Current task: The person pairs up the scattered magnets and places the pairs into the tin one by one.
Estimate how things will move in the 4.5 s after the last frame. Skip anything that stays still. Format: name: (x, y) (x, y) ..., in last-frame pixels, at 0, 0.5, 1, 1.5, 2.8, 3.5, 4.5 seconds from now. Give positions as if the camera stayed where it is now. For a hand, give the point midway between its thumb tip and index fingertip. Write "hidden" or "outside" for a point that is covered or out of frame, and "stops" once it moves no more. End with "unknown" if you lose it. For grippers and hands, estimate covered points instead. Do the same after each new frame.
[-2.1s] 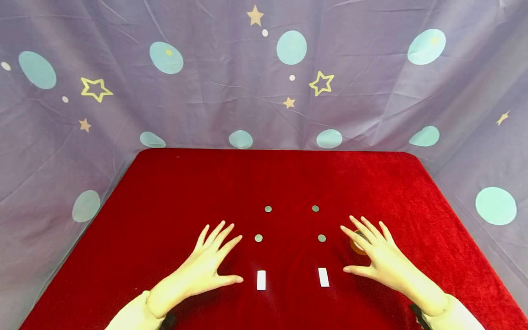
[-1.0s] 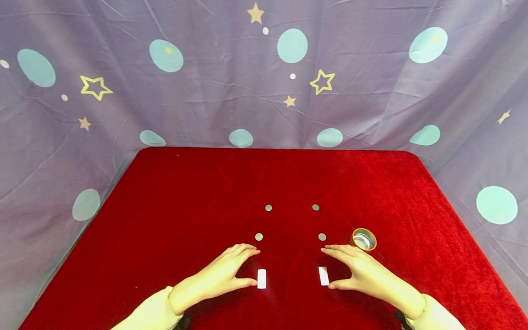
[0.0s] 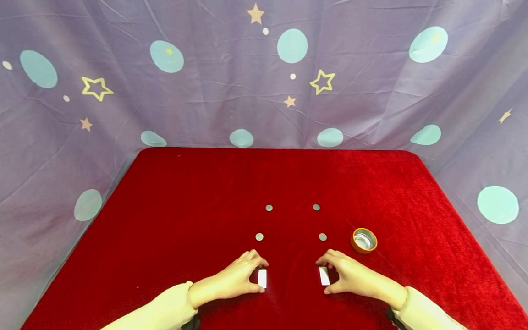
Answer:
rectangular silver magnet: (262, 279) (262, 278) (262, 280) (267, 280) (286, 279) (292, 280) (294, 282)
rectangular silver magnet: (324, 276) (324, 276) (325, 277) (320, 277) (304, 277) (300, 279) (302, 283)
left hand: (260, 279) (259, 281) (258, 282) (262, 283) (281, 282) (286, 282) (290, 278)
right hand: (315, 279) (317, 279) (319, 279) (315, 278) (299, 279) (296, 280) (303, 278)

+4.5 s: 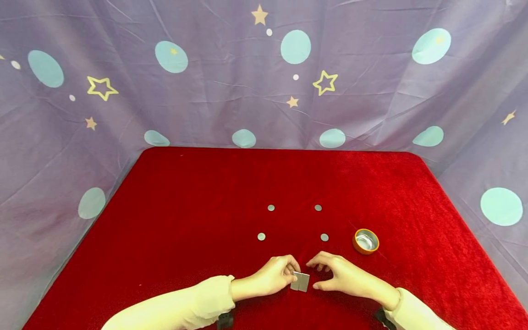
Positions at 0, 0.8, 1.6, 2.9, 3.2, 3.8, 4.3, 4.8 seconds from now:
rectangular silver magnet: (295, 281) (301, 269) (315, 252) (341, 242) (347, 240) (353, 242) (356, 241) (357, 240)
rectangular silver magnet: (304, 282) (309, 268) (323, 251) (349, 241) (355, 239) (360, 242) (363, 241) (365, 242)
left hand: (292, 277) (296, 264) (310, 248) (334, 237) (341, 236) (346, 238) (349, 235) (353, 234)
right hand: (304, 277) (338, 251) (362, 243) stops

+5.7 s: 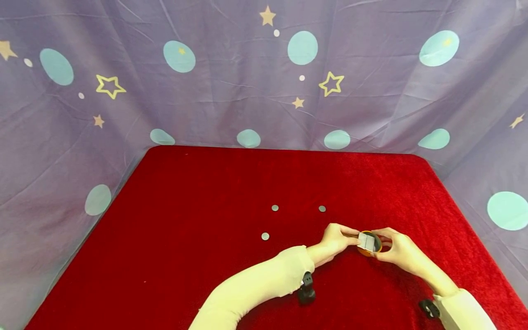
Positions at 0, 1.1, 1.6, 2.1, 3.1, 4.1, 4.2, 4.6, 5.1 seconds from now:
left hand: (354, 239) (359, 239) (360, 238) (361, 238) (358, 239) (338, 233) (331, 231) (306, 226) (280, 229)
right hand: (365, 244) (365, 244) (365, 245) (365, 244) (366, 244) (356, 234) (353, 233) (339, 233) (326, 235)

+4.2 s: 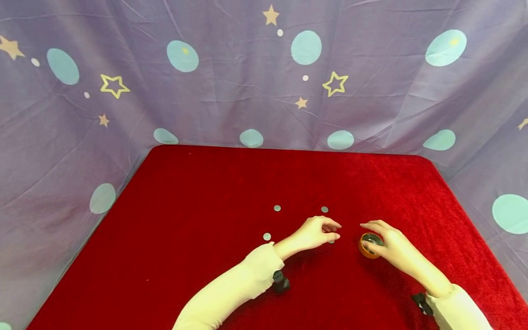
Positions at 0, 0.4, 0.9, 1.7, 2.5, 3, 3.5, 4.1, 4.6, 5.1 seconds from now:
round gray magnet: (266, 237) (266, 237) (266, 237) (266, 237) (268, 237) (275, 238) (284, 240) (291, 241) (295, 242) (298, 242)
round gray magnet: (332, 241) (332, 241) (332, 241) (332, 241) (330, 240) (324, 240) (318, 241) (311, 243) (306, 242) (304, 243)
left hand: (333, 232) (308, 227) (282, 229) (264, 236) (264, 238) (271, 239) (279, 241) (286, 243) (291, 244) (293, 245)
right hand: (355, 234) (341, 234) (328, 236) (322, 238) (325, 241) (321, 242) (313, 242) (306, 243) (301, 243) (300, 245)

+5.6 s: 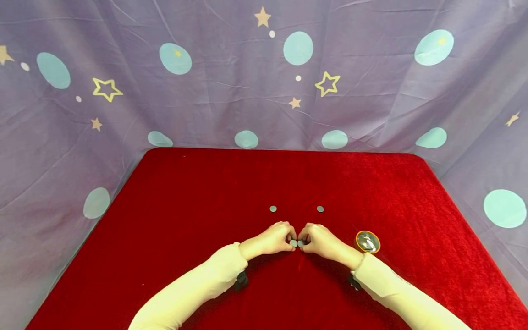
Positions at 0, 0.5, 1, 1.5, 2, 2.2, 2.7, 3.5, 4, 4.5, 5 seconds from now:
round gray magnet: (294, 243) (294, 243) (295, 243) (296, 243) (297, 244) (297, 244) (302, 241) (325, 236) (340, 237) (353, 238) hidden
round gray magnet: (300, 243) (302, 244) (301, 244) (302, 244) (302, 245) (302, 245) (307, 242) (331, 237) (346, 239) (358, 240) (365, 240)
left hand: (288, 245) (292, 243) (295, 246) (296, 247) (295, 246) (295, 247) (300, 243) (323, 239) (338, 241) (351, 243) (359, 243)
right hand: (295, 244) (305, 243) (323, 243) (336, 245) (348, 245) (353, 244) (365, 241) stops

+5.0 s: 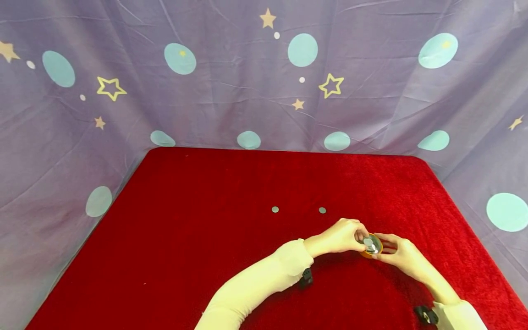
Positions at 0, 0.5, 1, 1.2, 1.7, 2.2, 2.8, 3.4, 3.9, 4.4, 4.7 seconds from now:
left hand: (361, 244) (366, 245) (368, 243) (365, 243) (355, 238) (333, 228) (306, 217) (283, 211) (272, 209) stops
right hand: (367, 244) (369, 245) (368, 245) (368, 245) (365, 238) (353, 230) (335, 219) (325, 215) (321, 212) (316, 211) (316, 212)

